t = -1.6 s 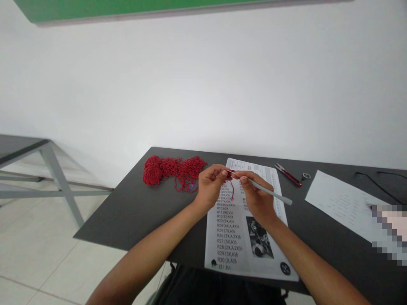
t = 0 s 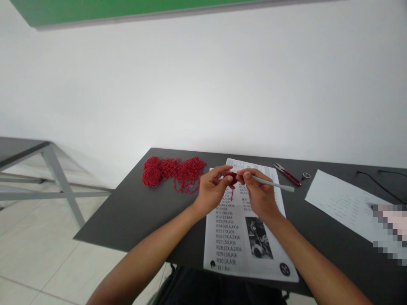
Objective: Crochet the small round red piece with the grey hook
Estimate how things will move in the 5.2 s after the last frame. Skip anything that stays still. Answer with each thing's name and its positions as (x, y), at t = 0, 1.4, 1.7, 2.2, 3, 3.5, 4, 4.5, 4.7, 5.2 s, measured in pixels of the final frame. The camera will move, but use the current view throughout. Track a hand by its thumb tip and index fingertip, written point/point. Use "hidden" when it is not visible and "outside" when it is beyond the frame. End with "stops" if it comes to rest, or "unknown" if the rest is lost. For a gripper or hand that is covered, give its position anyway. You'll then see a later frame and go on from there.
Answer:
grey crochet hook: (265, 181) (259, 176) (262, 177) (257, 185) (260, 176) (275, 167) (298, 163) (313, 162) (308, 162) (284, 164)
small round red crochet piece: (232, 178) (231, 179) (231, 179) (232, 182) (236, 181) (260, 169) (273, 162) (280, 162) (278, 164) (272, 172)
left hand: (235, 176)/(233, 168) (234, 174)/(230, 178) (234, 174)/(230, 179) (235, 177)/(230, 174) (217, 161)/(221, 157) (221, 166)/(217, 157) (213, 158)/(207, 152) (204, 157)/(203, 162) (203, 157)/(197, 166) (207, 161)/(204, 167)
right hand: (244, 173)/(238, 174) (247, 171)/(243, 174) (245, 172)/(243, 174) (235, 179)/(233, 177) (240, 176)/(243, 172) (265, 162)/(265, 161) (281, 156)/(283, 155) (288, 155)/(291, 155) (286, 157)/(287, 156) (271, 166)/(270, 165)

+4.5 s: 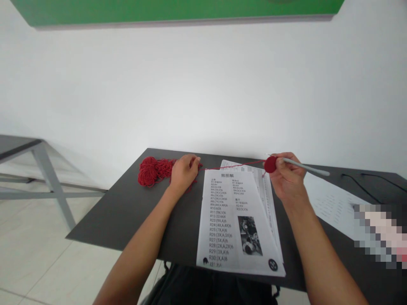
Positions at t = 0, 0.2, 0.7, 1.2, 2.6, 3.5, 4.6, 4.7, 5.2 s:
grey crochet hook: (299, 164) (295, 164) (273, 167) (258, 171) (248, 175) (238, 181) (258, 182) (258, 181) (252, 196)
small round red crochet piece: (270, 164) (268, 166) (262, 174) (241, 180) (233, 186) (221, 192) (231, 185) (232, 186) (226, 185)
left hand: (199, 158)/(199, 163) (198, 158)/(192, 168) (203, 162)/(199, 168) (204, 159)/(227, 166) (204, 157)/(228, 179) (174, 149)/(201, 146) (220, 173)/(212, 188) (205, 161)/(207, 185) (232, 183)/(230, 166)
right hand: (277, 158)/(280, 158) (275, 160)/(276, 159) (261, 168)/(261, 167) (241, 172)/(241, 174) (234, 177)/(235, 177) (219, 185)/(221, 186) (234, 178)/(234, 178) (233, 178)/(234, 178) (232, 182)/(231, 182)

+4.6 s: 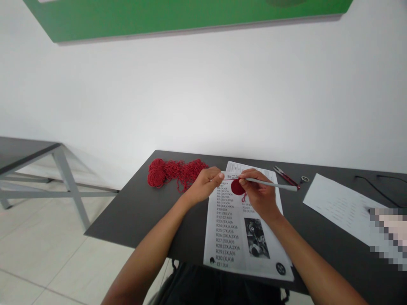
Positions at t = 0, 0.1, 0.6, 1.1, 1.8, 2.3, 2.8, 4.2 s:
grey crochet hook: (265, 183) (265, 182) (259, 197) (254, 203) (277, 185) (273, 188) (259, 203) (258, 197)
small round red crochet piece: (238, 186) (238, 187) (233, 186) (232, 184) (233, 184) (231, 182) (229, 180) (222, 175)
left hand: (226, 174)/(219, 189) (212, 162)/(214, 186) (239, 184)/(236, 167) (237, 183)/(234, 165) (238, 184)/(233, 163) (238, 183)/(234, 162) (230, 181)/(234, 165) (225, 173)/(227, 162)
right hand: (240, 179)/(241, 179) (240, 180)/(240, 179) (238, 183)/(238, 183) (239, 186)/(234, 185) (249, 180)/(248, 178) (245, 184)/(244, 179) (237, 189)/(232, 185) (236, 183)/(235, 180)

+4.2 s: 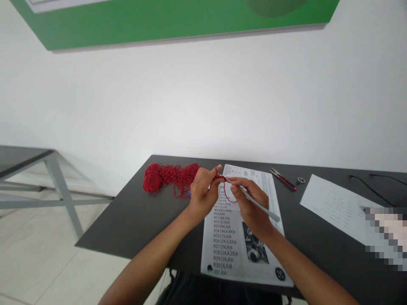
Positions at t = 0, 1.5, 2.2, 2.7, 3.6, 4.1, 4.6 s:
small round red crochet piece: (218, 179) (217, 181) (217, 181) (224, 185) (231, 197) (229, 200) (231, 194)
left hand: (221, 177)/(223, 166) (221, 174)/(221, 172) (216, 176)/(221, 176) (233, 187)/(230, 172) (231, 185)/(235, 184) (225, 178)/(223, 194) (214, 170)/(228, 173)
right hand: (232, 187)/(231, 184) (227, 192)/(230, 191) (239, 184)/(237, 189) (239, 183)/(239, 187) (231, 185)/(235, 194) (227, 190)/(229, 198) (232, 184)/(233, 193)

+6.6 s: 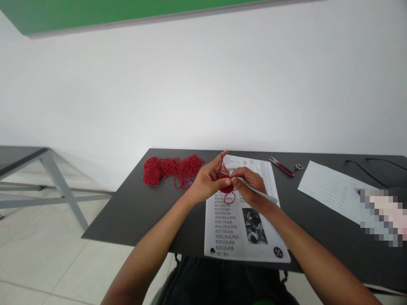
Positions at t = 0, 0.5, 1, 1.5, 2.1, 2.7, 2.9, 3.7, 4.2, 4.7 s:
grey crochet hook: (251, 187) (254, 186) (256, 183) (255, 186) (254, 177) (255, 179) (256, 178) (257, 172) (257, 169) (268, 174)
small round red crochet piece: (226, 185) (225, 182) (222, 179) (218, 178) (223, 178) (228, 176) (231, 176) (231, 177) (230, 176) (227, 174)
left hand: (233, 183)/(229, 150) (229, 180)/(224, 148) (223, 177)/(218, 145) (220, 175)/(217, 145) (225, 175)/(222, 149) (224, 168)/(223, 150) (210, 159)/(220, 158) (236, 179)/(224, 150) (237, 179)/(227, 155) (231, 176)/(228, 157)
right hand: (230, 179)/(230, 181) (233, 181)/(232, 180) (237, 177)/(231, 176) (233, 180)/(229, 178) (244, 166)/(240, 174) (233, 174)/(237, 171) (236, 171)/(240, 170) (239, 168)/(239, 168) (244, 164)/(241, 167) (240, 168)/(238, 169)

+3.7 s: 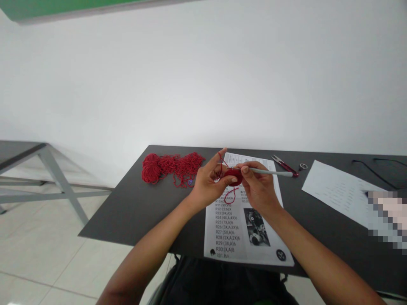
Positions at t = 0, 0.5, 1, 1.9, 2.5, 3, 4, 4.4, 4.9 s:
grey crochet hook: (262, 171) (263, 169) (273, 174) (263, 189) (262, 190) (262, 193) (259, 193) (275, 195) (259, 193)
left hand: (240, 179)/(227, 148) (240, 178)/(230, 153) (233, 175)/(231, 155) (241, 180)/(219, 144) (241, 180)/(217, 144) (237, 175)/(222, 145) (236, 175)/(222, 147) (232, 170)/(229, 165) (235, 172)/(220, 142)
right hand: (242, 167)/(242, 167) (248, 163)/(245, 166) (244, 167)/(241, 168) (238, 169)/(233, 175) (238, 168)/(234, 176) (238, 169)/(235, 177) (239, 171)/(236, 173) (255, 170)/(245, 165) (234, 171)/(230, 174)

